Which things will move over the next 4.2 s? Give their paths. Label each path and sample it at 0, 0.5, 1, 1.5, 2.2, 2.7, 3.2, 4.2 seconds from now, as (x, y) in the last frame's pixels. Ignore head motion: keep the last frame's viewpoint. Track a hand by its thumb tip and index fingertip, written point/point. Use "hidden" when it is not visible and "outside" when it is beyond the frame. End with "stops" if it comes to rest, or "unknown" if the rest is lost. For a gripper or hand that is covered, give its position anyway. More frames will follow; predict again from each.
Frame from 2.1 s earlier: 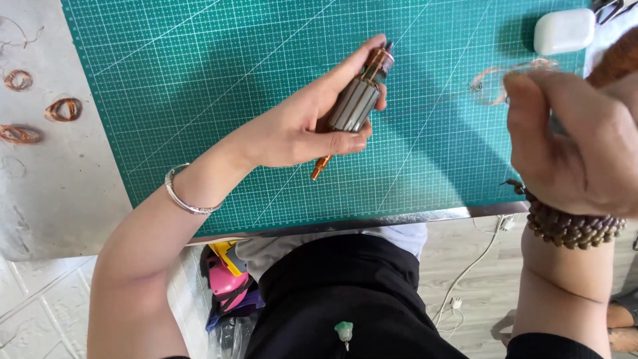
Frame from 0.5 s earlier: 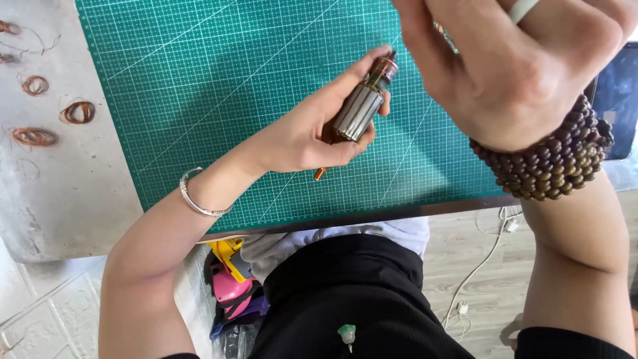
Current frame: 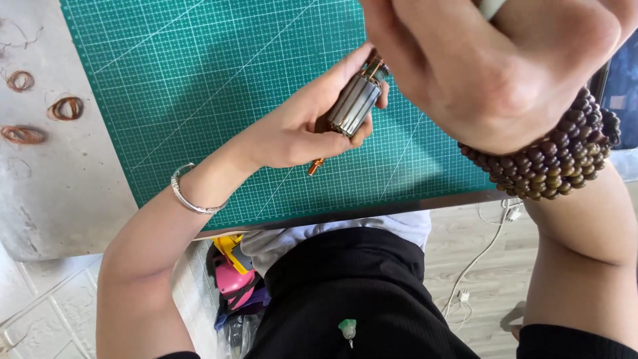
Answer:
motor armature with copper-wrapped shaft: (354, 106) (342, 93) (344, 99) (348, 94) (338, 113) (334, 96) (327, 61) (323, 82)
grey tube spool of copper wire: hidden hidden outside outside (483, 27) (399, 103) (407, 47) (422, 82)
left hand: (357, 140)/(376, 41) (345, 134)/(374, 20) (346, 137)/(381, 26) (366, 113)/(393, 38) (372, 128)/(381, 106) (355, 111)/(361, 91) (342, 55)/(356, 14) (313, 40)/(335, 56)

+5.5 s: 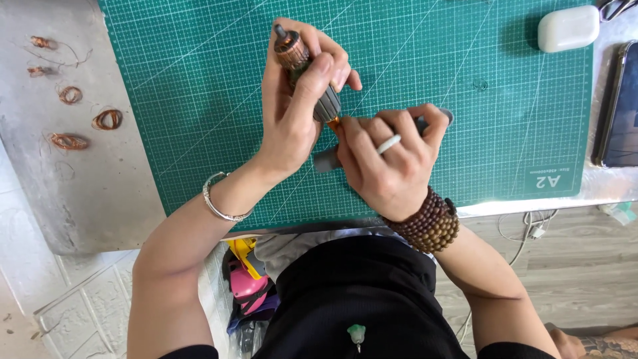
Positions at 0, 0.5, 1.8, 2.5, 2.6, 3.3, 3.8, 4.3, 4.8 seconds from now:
motor armature with copper-wrapped shaft: (317, 88) (316, 93) (339, 132) (330, 113) (332, 112) (330, 112) (320, 123) (327, 125) (336, 134)
grey tube spool of copper wire: (384, 140) (369, 163) (389, 176) (388, 137) (389, 126) (371, 111) (378, 110) (382, 115) (386, 89)
left hand: (328, 60)/(322, 62) (338, 74)/(328, 75) (336, 157)/(332, 124) (350, 121)/(341, 97) (349, 115)/(353, 90) (352, 114)/(345, 116) (345, 120)/(341, 110) (349, 119)/(345, 110) (352, 134)/(351, 122)
right hand: (342, 122)/(348, 125) (345, 134)/(348, 160) (356, 160)/(370, 164) (357, 109)/(406, 101) (363, 104)/(409, 101) (362, 126)/(380, 98) (379, 125)/(396, 93) (376, 133)/(398, 86) (378, 113)/(385, 112)

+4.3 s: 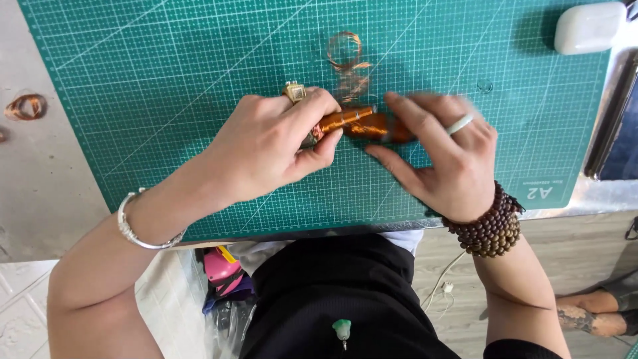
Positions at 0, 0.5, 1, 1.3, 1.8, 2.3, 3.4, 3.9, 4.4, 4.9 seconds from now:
motor armature with copper-wrapped shaft: (310, 137) (319, 144) (296, 136) (283, 118) (283, 93) (291, 102) (332, 145) (312, 156) (312, 156) (315, 149)
grey tube spool of copper wire: (373, 127) (377, 102) (382, 127) (364, 125) (375, 137) (354, 119) (381, 131) (352, 128) (347, 135) (355, 149)
left hand: (335, 130)/(331, 120) (338, 144)/(337, 131) (319, 114)/(314, 112) (308, 102)/(304, 98) (310, 94)/(301, 72) (315, 102)/(308, 85) (355, 143)/(348, 131) (333, 151)/(322, 135) (331, 152)/(323, 142) (330, 147)/(324, 138)
right hand: (365, 146)/(393, 95) (371, 133)/(377, 129) (384, 120)/(382, 150) (338, 142)/(365, 143) (378, 125)/(369, 161) (335, 128)/(356, 126) (394, 144)/(406, 124) (358, 143)/(364, 132) (356, 147)/(361, 138) (352, 164)/(376, 152)

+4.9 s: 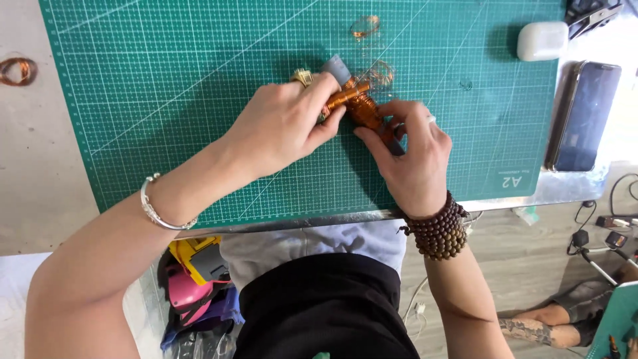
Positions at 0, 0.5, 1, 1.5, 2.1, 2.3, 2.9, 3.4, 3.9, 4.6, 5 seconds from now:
motor armature with copper-wrapped shaft: (325, 111) (338, 117) (334, 120) (326, 123) (325, 122) (318, 116) (319, 115) (316, 111) (310, 103) (298, 89) (304, 96)
grey tube spool of copper wire: (365, 110) (365, 107) (362, 117) (355, 111) (353, 113) (345, 120) (346, 123) (354, 115) (342, 118) stops
left hand: (341, 108)/(334, 100) (343, 121)/(334, 114) (347, 112)/(338, 107) (344, 117)/(335, 104) (344, 117)/(337, 104) (344, 112)/(336, 101) (349, 113)/(341, 104) (344, 108)/(338, 104) (338, 99)/(336, 103) (333, 82)/(318, 94) (339, 90)/(327, 100)
right hand: (358, 129)/(385, 113) (360, 125)/(383, 99) (362, 133)/(381, 107) (362, 110)/(370, 105) (361, 111)/(362, 100) (362, 114)/(363, 105) (360, 115)/(361, 106) (384, 114)/(386, 119) (416, 146)/(413, 156) (534, 61)/(551, 83) (407, 92)/(406, 94)

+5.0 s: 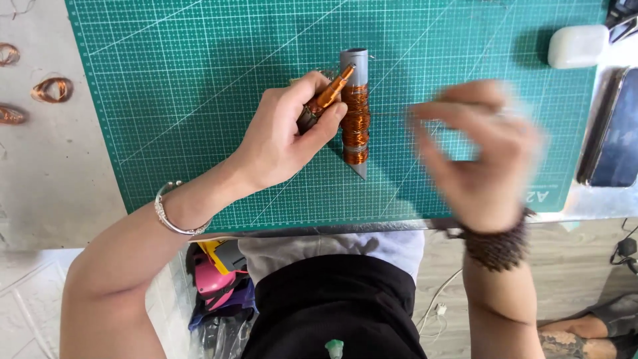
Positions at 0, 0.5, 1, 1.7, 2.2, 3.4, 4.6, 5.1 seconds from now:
motor armature with copper-wrapped shaft: (309, 117) (318, 128) (321, 131) (323, 132) (320, 131) (311, 131) (311, 119) (320, 128)
left hand: (343, 110)/(332, 119) (351, 123)/(342, 122) (354, 128)/(347, 123) (349, 129)/(341, 120) (350, 132)/(339, 121) (335, 138)/(324, 115) (341, 111)/(335, 118) (351, 125)/(345, 123)
right hand: (416, 111)/(415, 113) (352, 125)/(361, 124) (367, 116)/(373, 120) (358, 128)/(367, 131) (372, 137)/(372, 119) (358, 138)/(366, 112) (369, 138)/(363, 141) (372, 129)/(360, 126)

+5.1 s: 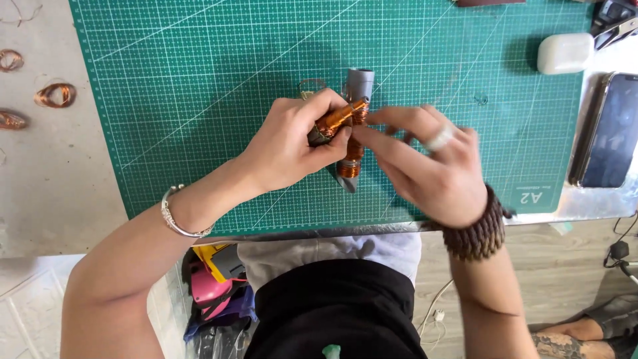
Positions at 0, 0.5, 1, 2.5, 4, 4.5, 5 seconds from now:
motor armature with copper-wrapped shaft: (319, 134) (322, 142) (318, 140) (312, 133) (318, 150) (316, 145) (324, 148)
grey tube spool of copper wire: (354, 130) (354, 130) (354, 130) (361, 137) (380, 134) stops
left hand: (349, 131)/(343, 129) (356, 138)/(349, 136) (350, 132)/(339, 136) (351, 133)/(343, 135) (356, 144)/(342, 139) (355, 141)/(348, 136) (362, 145)/(352, 141)
right hand: (370, 135)/(358, 131) (370, 148)/(382, 145) (393, 152)/(396, 157) (356, 152)/(352, 129) (372, 160)/(385, 103) (392, 161)/(410, 145) (398, 144)/(408, 140)

